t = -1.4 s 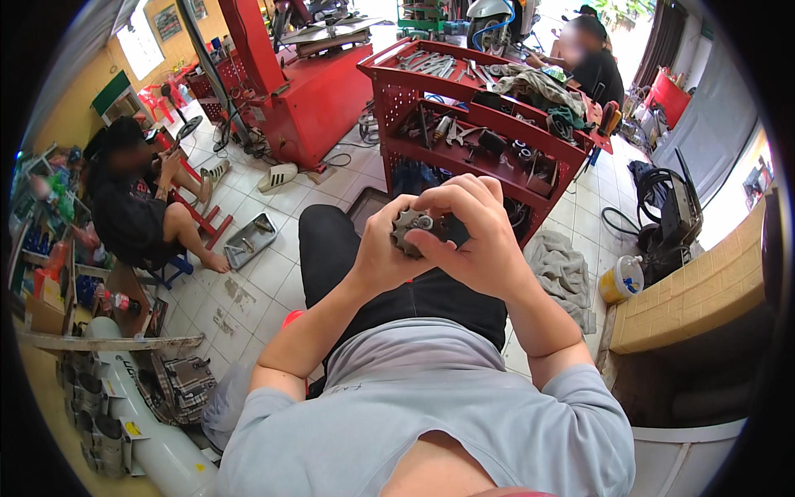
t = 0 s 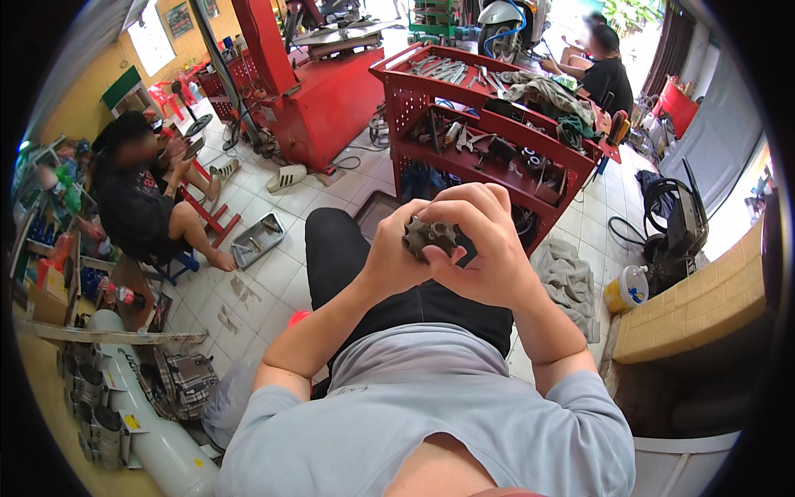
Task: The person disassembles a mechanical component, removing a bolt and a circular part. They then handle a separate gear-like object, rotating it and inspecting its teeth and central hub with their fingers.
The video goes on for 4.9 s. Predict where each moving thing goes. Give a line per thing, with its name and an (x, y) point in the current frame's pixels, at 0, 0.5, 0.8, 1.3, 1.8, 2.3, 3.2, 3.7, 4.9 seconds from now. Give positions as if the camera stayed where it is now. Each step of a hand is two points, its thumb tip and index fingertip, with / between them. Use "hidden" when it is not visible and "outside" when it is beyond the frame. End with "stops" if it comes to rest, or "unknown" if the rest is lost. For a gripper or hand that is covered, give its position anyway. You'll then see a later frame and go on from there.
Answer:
right hand: (425, 250)/(428, 217) (438, 245)/(428, 219) (427, 246)/(435, 217) (424, 245)/(435, 221) (429, 232)/(456, 234) (439, 237)/(454, 227) (456, 240)/(454, 225) (451, 244)/(451, 225) (436, 242)/(446, 220)

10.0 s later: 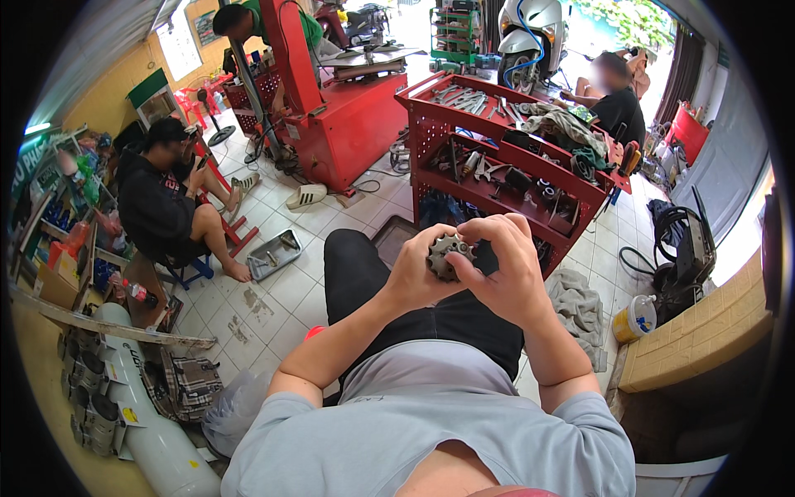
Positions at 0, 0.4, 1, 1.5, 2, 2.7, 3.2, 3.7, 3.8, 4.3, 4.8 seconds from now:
right hand: (458, 260)/(462, 230) (462, 261)/(463, 230) (461, 263)/(460, 235) (460, 260)/(460, 232) (462, 258)/(461, 234) (633, 482)/(614, 464) (607, 470)/(610, 469) (606, 470)/(598, 471) (606, 474)/(590, 473) (484, 315)/(509, 309) (454, 258)/(476, 247)

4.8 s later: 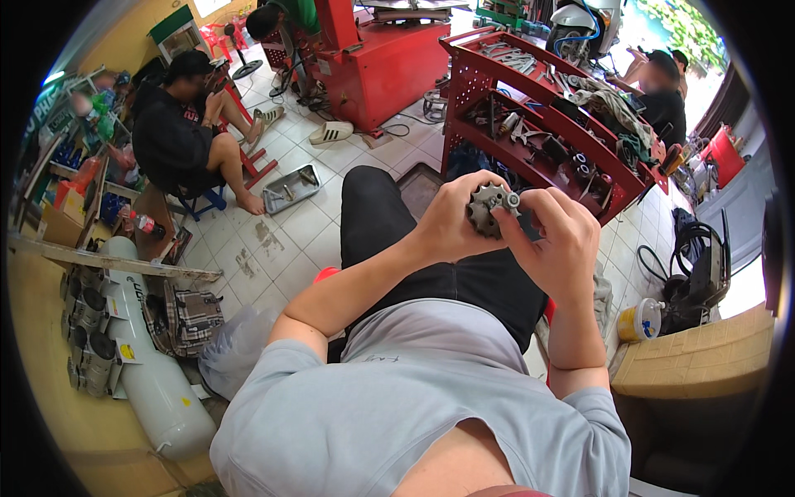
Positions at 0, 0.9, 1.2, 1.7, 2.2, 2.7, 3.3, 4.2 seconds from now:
right hand: (497, 214)/(523, 207) (511, 218)/(516, 194) (513, 216)/(518, 191) (509, 219)/(513, 196) (505, 219)/(514, 197) (506, 217)/(517, 195) (512, 217)/(519, 192) (510, 227)/(514, 201)

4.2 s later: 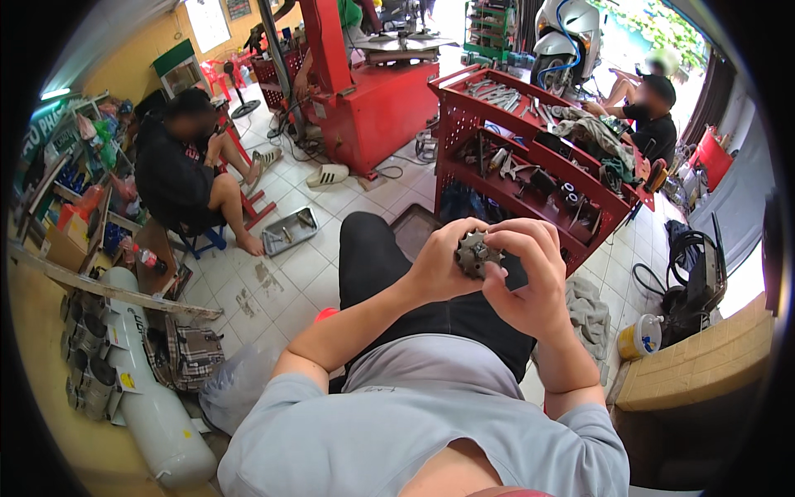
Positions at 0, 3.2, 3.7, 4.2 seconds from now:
right hand: (493, 264)/(494, 240) (578, 470)/(666, 443) (531, 404)/(614, 344) (654, 293)/(663, 261)

